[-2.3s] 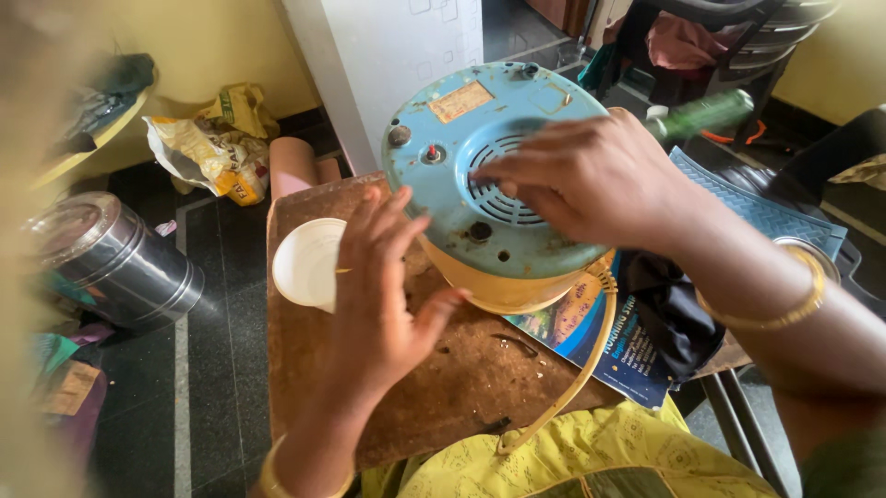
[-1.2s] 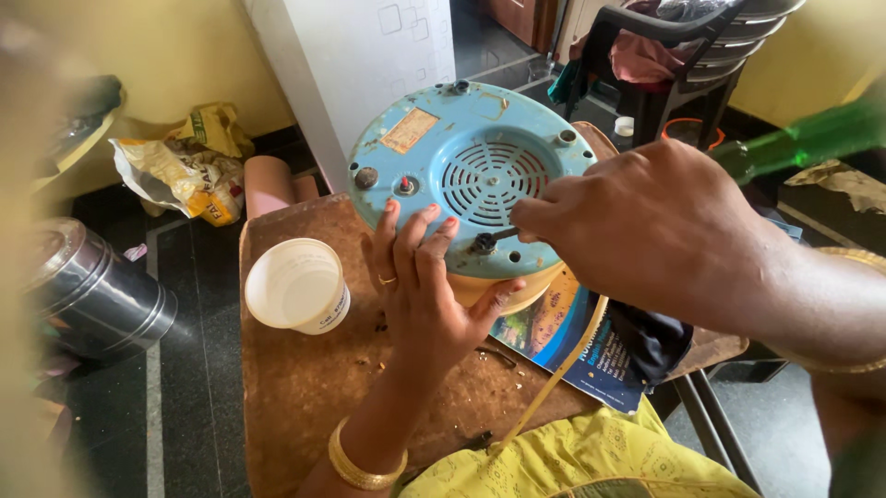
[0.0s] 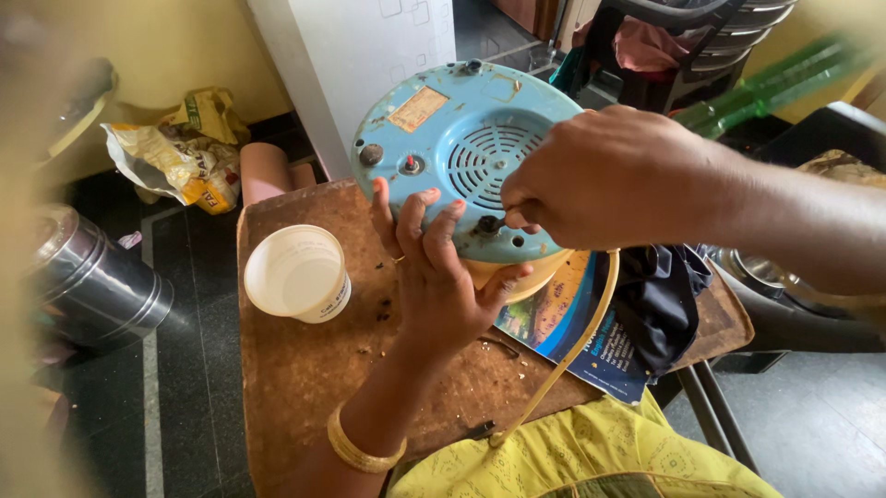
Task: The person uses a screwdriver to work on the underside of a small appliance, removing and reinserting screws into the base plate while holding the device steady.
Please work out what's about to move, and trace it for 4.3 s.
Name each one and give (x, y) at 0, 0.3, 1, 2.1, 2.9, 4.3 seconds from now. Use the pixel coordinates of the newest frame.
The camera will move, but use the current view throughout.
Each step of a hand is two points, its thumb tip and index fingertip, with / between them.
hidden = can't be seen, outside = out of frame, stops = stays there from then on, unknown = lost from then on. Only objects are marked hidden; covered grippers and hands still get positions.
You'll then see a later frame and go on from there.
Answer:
green-handled screwdriver: (692, 125) (714, 228) (718, 211) (670, 65) (667, 64) (640, 33)
right hand: (536, 196)/(528, 226) (536, 231)/(532, 216) (538, 222)/(530, 213) (557, 188)/(531, 191) (542, 188)/(550, 190) (499, 213)/(532, 215)

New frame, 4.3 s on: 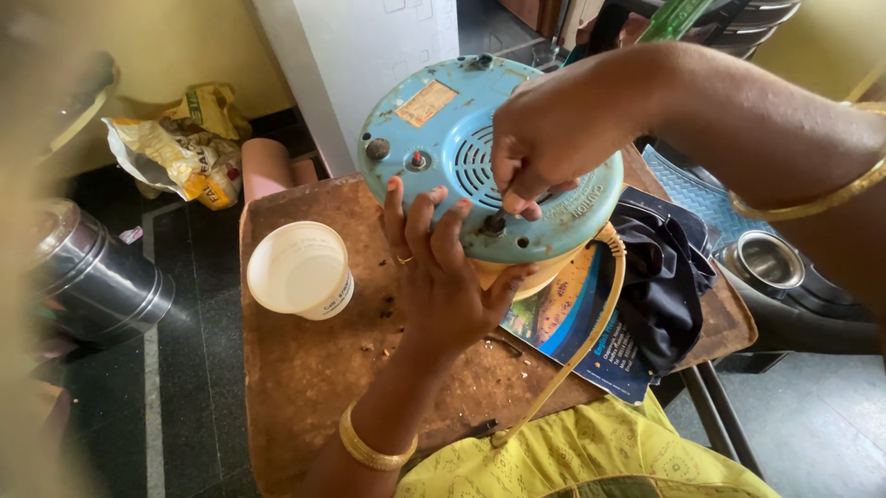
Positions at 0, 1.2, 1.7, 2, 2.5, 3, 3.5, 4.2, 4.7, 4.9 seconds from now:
green-handled screwdriver: (653, 36) (645, 56) (509, 53) (563, 15) (678, 90) (729, 101) (662, 72) (569, 18) (707, 124) (710, 183)
right hand: (507, 218)/(541, 219) (533, 196)/(537, 194) (490, 211)/(512, 196) (532, 194)/(532, 192) (514, 218)/(519, 213) (544, 189)/(543, 187) (536, 196)/(536, 198) (526, 205)/(530, 215) (513, 220)/(514, 210) (532, 222)/(525, 218)

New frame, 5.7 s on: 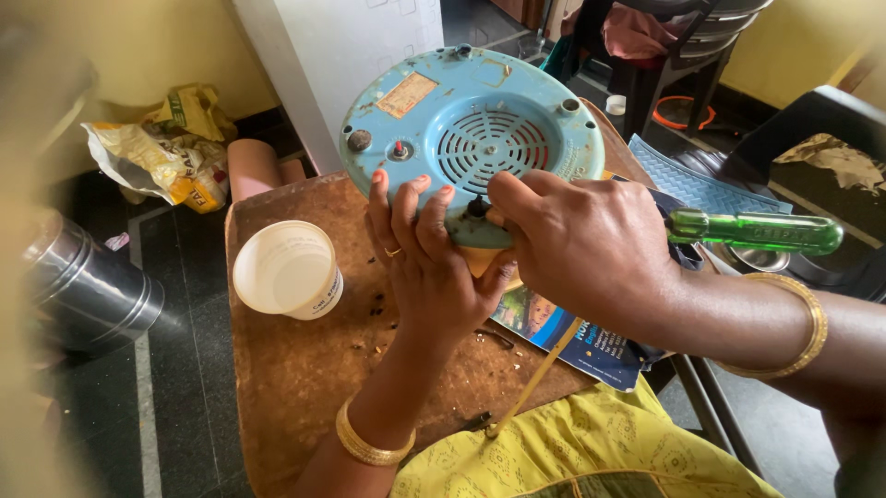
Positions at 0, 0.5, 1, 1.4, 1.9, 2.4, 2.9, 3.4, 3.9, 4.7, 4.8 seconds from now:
green-handled screwdriver: (681, 225) (679, 219) (688, 197) (769, 206) (727, 248) (690, 268) stops
left hand: (515, 249)/(441, 189) (516, 251)/(442, 192) (523, 257)/(441, 193) (493, 236)/(448, 179) (491, 208)/(474, 206) (477, 203)/(463, 207) (490, 216)/(457, 214) (475, 207)/(460, 209) (473, 207)/(462, 202) (464, 204)/(457, 200) (462, 207)/(455, 203)
right hand: (515, 221)/(515, 208) (498, 202)/(516, 196) (497, 203)/(511, 200) (552, 190)/(560, 173) (543, 223)/(549, 202) (532, 258)/(528, 231) stops

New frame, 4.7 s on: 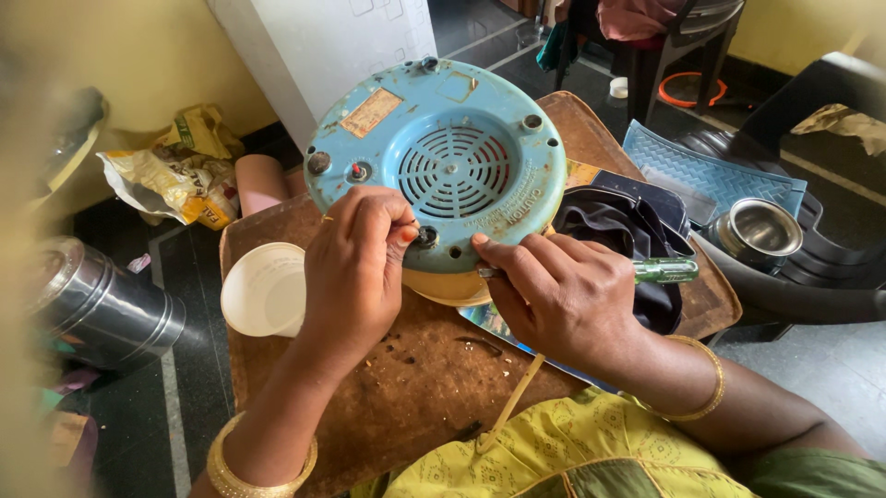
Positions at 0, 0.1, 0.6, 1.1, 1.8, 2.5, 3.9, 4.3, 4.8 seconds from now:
left hand: (412, 222)/(402, 219) (411, 225)/(402, 222) (399, 217)/(423, 171) (416, 236)/(425, 228) (373, 177)/(381, 186) (352, 310)/(355, 302) (417, 259)/(437, 231) (433, 255)/(433, 231) (451, 237)/(431, 224)
right hand: (482, 265)/(480, 242) (484, 265)/(478, 242) (485, 266)/(479, 245) (485, 265)/(479, 247) (491, 268)/(482, 242) (505, 253)/(494, 234) (496, 268)/(486, 243) stops

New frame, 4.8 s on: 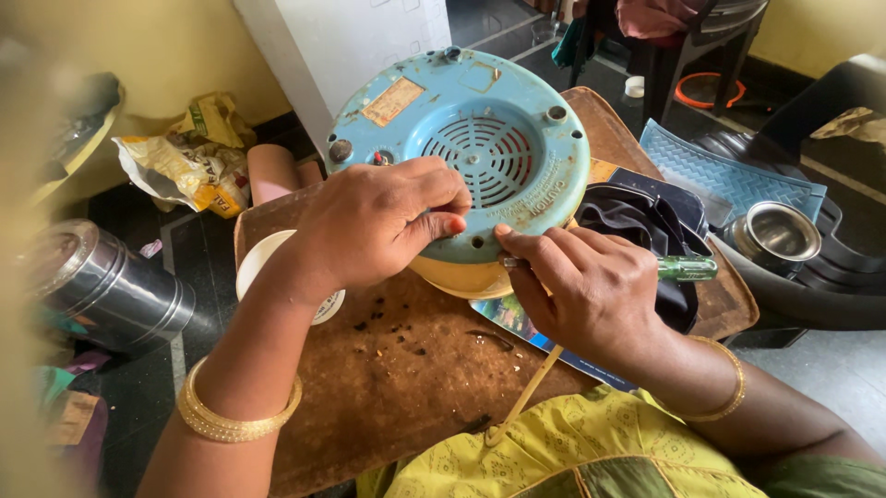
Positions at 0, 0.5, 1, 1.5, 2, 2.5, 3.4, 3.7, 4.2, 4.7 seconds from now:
green-handled screwdriver: (662, 268) (708, 218) (721, 213) (647, 298) (648, 296) (647, 295) (656, 307) stops
small black rubber piece: hidden hidden (452, 219) (450, 220) (455, 220) (455, 215) (397, 213) (425, 264) (443, 277) hidden
left hand: (470, 225)/(450, 211) (468, 207)/(449, 190) (456, 227)/(457, 192) (459, 220)/(448, 213) (460, 207)/(449, 195) (456, 200)/(449, 190) (380, 209)/(377, 208) (409, 277)/(412, 260) (441, 282)/(425, 271) (360, 290)/(356, 270)
right hand: (510, 256)/(500, 233) (541, 213)/(517, 189) (550, 198)/(543, 183) (511, 346)/(495, 324) (509, 338)/(488, 311) (509, 336)/(489, 308) (499, 321)/(499, 281) (489, 290)/(497, 261) (480, 289)/(495, 269) (491, 283)/(500, 261)

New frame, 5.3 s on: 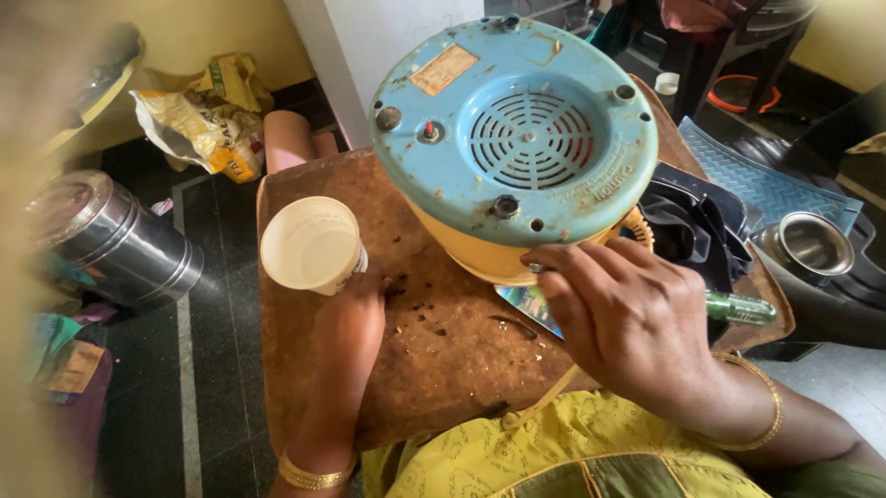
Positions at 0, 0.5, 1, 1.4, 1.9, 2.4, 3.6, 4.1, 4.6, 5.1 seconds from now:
green-handled screwdriver: (713, 304) (762, 197) (670, 57) (626, 62) (525, 87) outside (717, 179) (737, 169) (699, 165) (782, 141)
blue and yellow mixer base: (514, 142) (514, 142) (488, 159) (477, 160) (479, 157) (472, 158) (478, 154) stops
left hand: (379, 287)/(377, 278) (397, 269)/(391, 246) (484, 259)/(448, 166) (492, 264)/(451, 174) (464, 249)/(441, 178) (503, 254)/(442, 172) (506, 247)/(449, 165) (502, 265)/(452, 166) (475, 220)/(462, 208) (366, 277)/(350, 288)
right hand: (547, 268)/(543, 256) (565, 228)/(537, 212) (537, 198)/(528, 195) (522, 214)/(496, 211) (516, 230)/(540, 226) (496, 174)/(505, 183) (504, 208)/(517, 197) (524, 200)/(527, 178) (510, 224)/(501, 207) (517, 169)/(500, 170)

